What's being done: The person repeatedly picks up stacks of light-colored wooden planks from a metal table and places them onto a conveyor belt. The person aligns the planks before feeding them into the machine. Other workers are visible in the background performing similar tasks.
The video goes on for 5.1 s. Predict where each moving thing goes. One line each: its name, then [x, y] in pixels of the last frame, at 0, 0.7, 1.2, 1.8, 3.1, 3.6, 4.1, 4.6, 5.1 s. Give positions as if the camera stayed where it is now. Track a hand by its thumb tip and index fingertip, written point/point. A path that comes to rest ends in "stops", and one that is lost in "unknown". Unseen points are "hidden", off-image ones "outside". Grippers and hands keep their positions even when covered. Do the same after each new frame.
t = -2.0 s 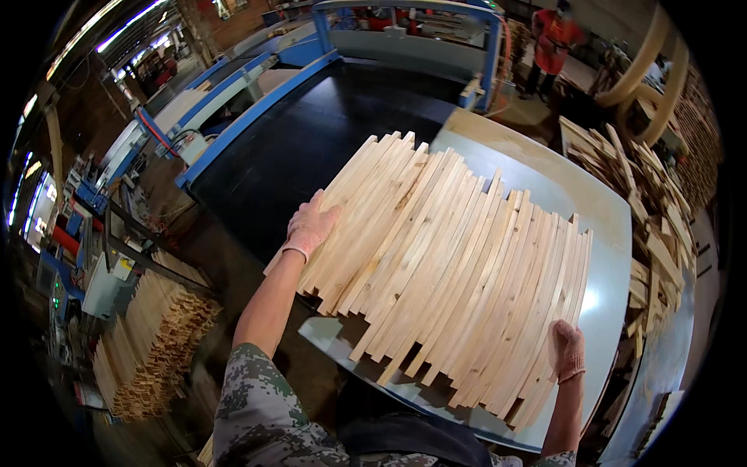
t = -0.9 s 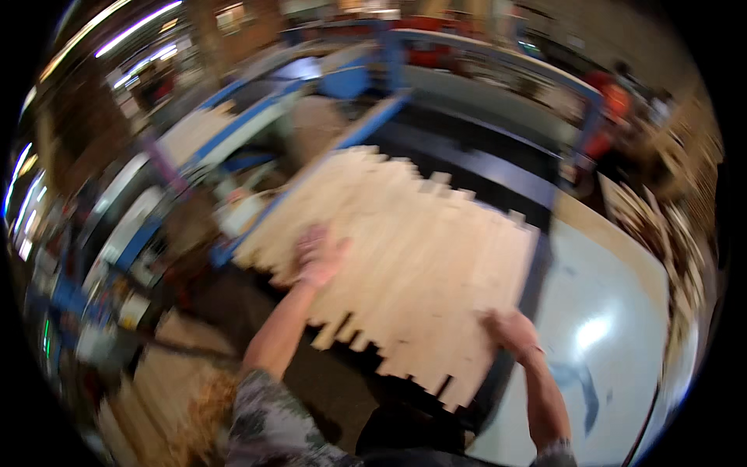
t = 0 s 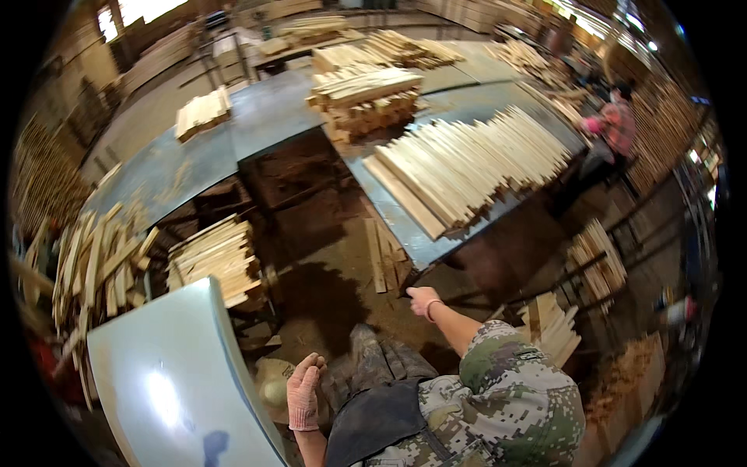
bundle of light wooden planks: [438, 177] [438, 177] [438, 177] [446, 180] [435, 207] [424, 207] [412, 234] [320, 270] [246, 407]
left hand: [312, 368]/[314, 357] [324, 245]/[325, 246] [398, 224]/[395, 227] [411, 201]/[413, 209] [382, 197]/[362, 207] [373, 222]/[385, 230] [384, 258]/[388, 263] [304, 350]/[306, 340] outside
right hand: [408, 291]/[413, 297] [443, 314]/[445, 321] [498, 208]/[508, 209] [504, 183]/[517, 184] [486, 172]/[488, 172] [467, 173]/[473, 184] [458, 191]/[465, 204] [362, 194]/[381, 205] [224, 339]/[225, 319]

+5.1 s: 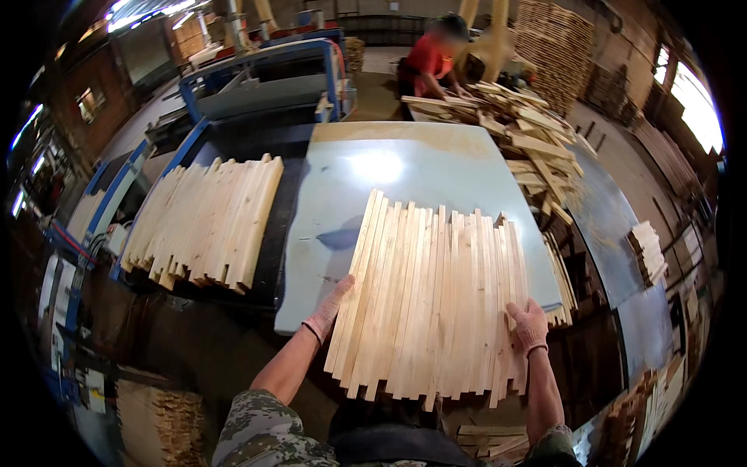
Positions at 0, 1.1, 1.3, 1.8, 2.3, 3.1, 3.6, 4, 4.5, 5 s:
wide bundle of light wooden planks: [204, 222] [204, 222] [204, 222] [204, 222] [189, 225] [219, 162] [219, 162] [219, 162] hidden hidden
bundle of light wooden planks: [432, 298] [347, 230] [354, 231] [359, 228] [352, 239] stops
left hand: [352, 277]/[367, 284] [302, 231]/[275, 229] [307, 234]/[285, 233] [259, 278]/[273, 264] [127, 237]/[110, 230] [161, 309]/[173, 307] [257, 367]/[251, 367] [282, 353]/[274, 355] [390, 365]/[380, 365] [469, 365]/[455, 364]
right hand: [512, 307]/[522, 306] [394, 224]/[417, 212] [408, 224]/[429, 211] [368, 224]/[389, 194] [286, 247]/[311, 233] [275, 251]/[283, 251] [265, 367]/[273, 356] [374, 444]/[373, 447] [393, 462]/[384, 464] [444, 464]/[439, 464]

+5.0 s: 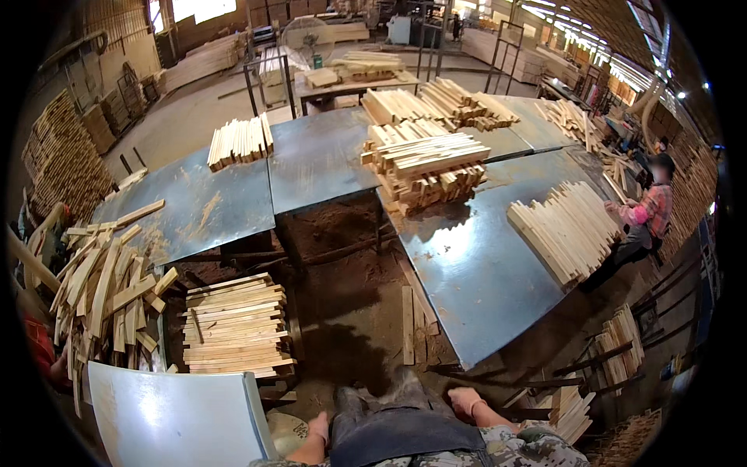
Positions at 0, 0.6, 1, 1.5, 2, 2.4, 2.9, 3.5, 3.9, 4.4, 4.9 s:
bundle of uneven light wooden planks: [240, 141] [240, 141] [240, 141] [240, 141] [240, 141] [240, 141] [239, 148] [248, 146] [273, 164] [291, 182] [301, 171]
single light wooden plank: hidden hidden hidden hidden hidden [210, 144] [212, 143] [221, 138] [238, 168] [251, 188] [269, 145]
left hand: [325, 410]/[327, 419] [307, 367]/[311, 377] [301, 313]/[308, 319] [259, 243]/[263, 250] [232, 199]/[234, 205] [214, 174]/[205, 180] [206, 160]/[192, 166] [222, 162]/[215, 171] [249, 184]/[242, 191] [260, 212]/[259, 218] [262, 176]/[263, 179]
right hand: [449, 396]/[450, 402] [398, 310]/[402, 317] [362, 252]/[367, 257] [338, 228]/[340, 231] [308, 187]/[311, 191] [282, 151]/[286, 152] [272, 136]/[279, 133] [274, 144]/[280, 140] [311, 163]/[323, 164] [334, 176]/[342, 180] [324, 200]/[334, 195]

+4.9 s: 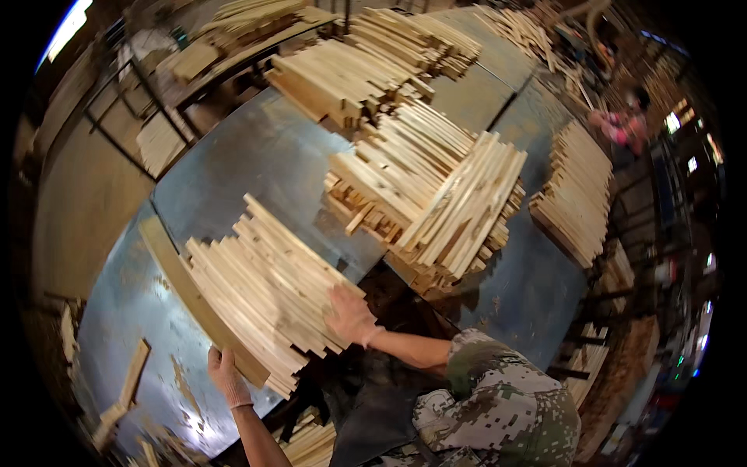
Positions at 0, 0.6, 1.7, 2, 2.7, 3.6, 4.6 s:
bundle of uneven light wooden planks: [268, 292] [274, 276] [260, 301] [278, 310] [306, 448] outside hidden
single light wooden plank: [198, 301] [450, 169] hidden hidden hidden hidden hidden
left hand: [227, 346]/[229, 344] [427, 193]/[417, 196] [241, 338]/[237, 336] [259, 348]/[259, 345] outside outside unknown
right hand: [328, 311]/[331, 287] [379, 323]/[379, 302] [320, 263]/[320, 255] [345, 263]/[345, 260] [320, 354]/[302, 343] outside outside

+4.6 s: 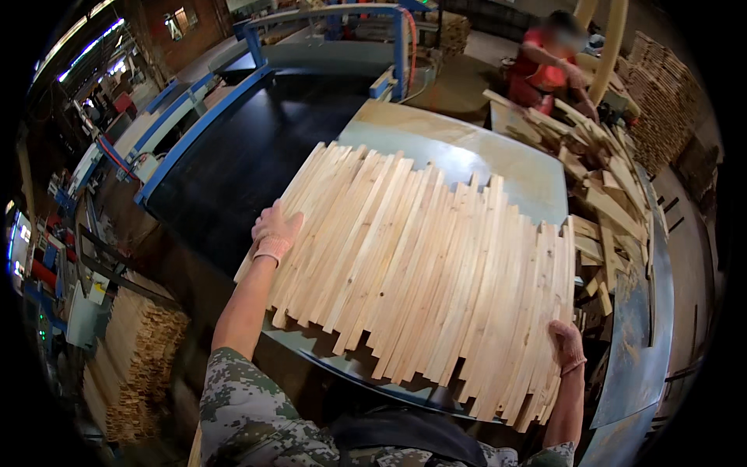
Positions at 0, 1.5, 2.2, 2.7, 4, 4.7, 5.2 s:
bundle of light wooden planks: [338, 239] [327, 212] [332, 206] [332, 206] [332, 206] hidden hidden
bundle of uneven light wooden planks: [484, 298] [458, 261] [468, 261] [465, 260] [448, 265] hidden hidden
small bunch of wooden strips: hidden [505, 275] [531, 295] [528, 293] [529, 300] [482, 314] hidden
left hand: [300, 215]/[275, 201] [365, 230]/[348, 212] [496, 300]/[503, 267] [461, 291]/[459, 255] [227, 218]/[212, 197] [369, 367]/[366, 366] [425, 414]/[421, 412]
right hand: [557, 322]/[557, 324] [499, 277]/[498, 280] [528, 303]/[532, 306] [531, 305]/[539, 300] [504, 354]/[516, 335] [399, 433]/[406, 429] outside

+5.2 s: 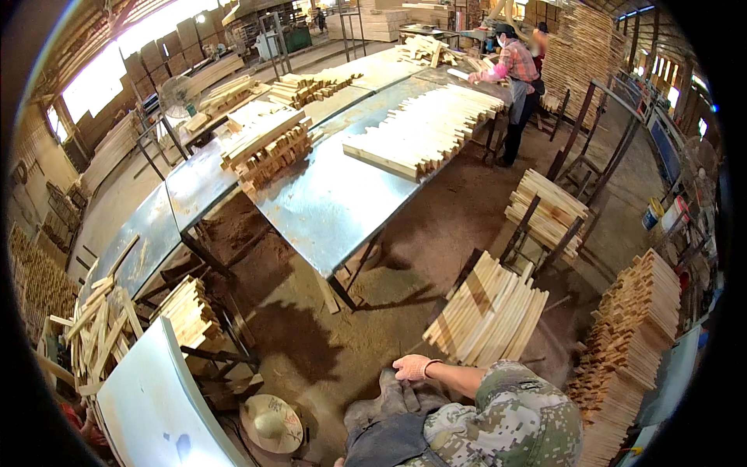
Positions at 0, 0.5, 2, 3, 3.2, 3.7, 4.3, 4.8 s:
bundle of light wooden planks with a dark knot: [399, 145] [399, 145] [401, 150] [385, 160] [386, 160] [368, 163] [243, 244] [200, 399]
left hand: [343, 435]/[345, 439] [316, 381]/[317, 387] [368, 197]/[356, 198] [353, 179]/[349, 183] [356, 181]/[355, 186] [340, 195]/[338, 201] [221, 293]/[211, 296] [210, 458]/[208, 458]
right hand: [397, 377]/[399, 372] [386, 330]/[385, 327] [458, 146]/[466, 143] [420, 149]/[420, 152] [420, 155]/[420, 159] [406, 151]/[403, 157] [280, 177]/[271, 183] [173, 322]/[173, 329]

